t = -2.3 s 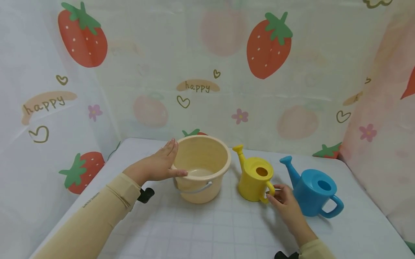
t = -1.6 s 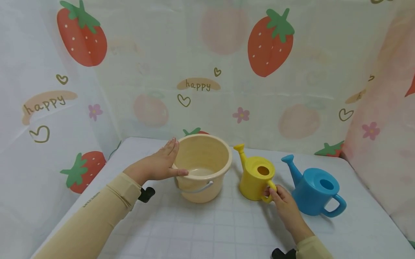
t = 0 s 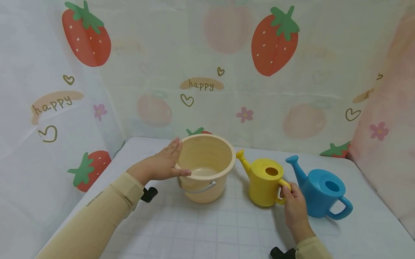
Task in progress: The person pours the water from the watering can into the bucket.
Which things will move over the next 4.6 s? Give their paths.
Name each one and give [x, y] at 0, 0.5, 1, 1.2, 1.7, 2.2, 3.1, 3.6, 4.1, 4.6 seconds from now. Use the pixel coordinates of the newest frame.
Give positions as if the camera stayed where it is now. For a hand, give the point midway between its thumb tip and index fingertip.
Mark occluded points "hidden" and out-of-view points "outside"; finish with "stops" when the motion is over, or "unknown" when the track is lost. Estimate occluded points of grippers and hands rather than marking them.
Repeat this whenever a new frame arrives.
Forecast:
yellow watering can: [265, 183] [268, 178] [275, 169] [276, 167] [277, 159] [274, 150] [267, 147] stops
right hand: [275, 180] [279, 175] [287, 166] [289, 164] [291, 155] [290, 144] [279, 136] [272, 134] stops

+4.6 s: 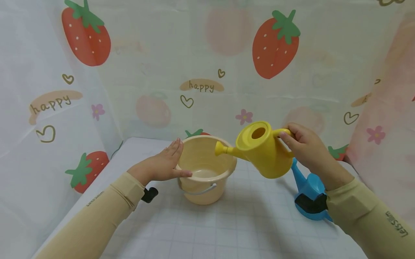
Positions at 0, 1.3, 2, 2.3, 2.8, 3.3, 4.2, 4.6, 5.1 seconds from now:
right hand: [270, 136] [266, 134] [263, 135] stops

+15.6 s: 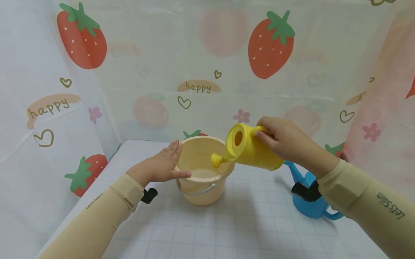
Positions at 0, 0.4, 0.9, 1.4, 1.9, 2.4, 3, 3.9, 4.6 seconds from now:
yellow watering can: [254, 147] [254, 147] [254, 147] [253, 146] [252, 147] [252, 146] [251, 146] [247, 145] [244, 143]
right hand: [249, 136] [249, 136] [249, 136] [249, 136] [248, 136] [246, 137] [245, 138] [240, 139] [238, 137]

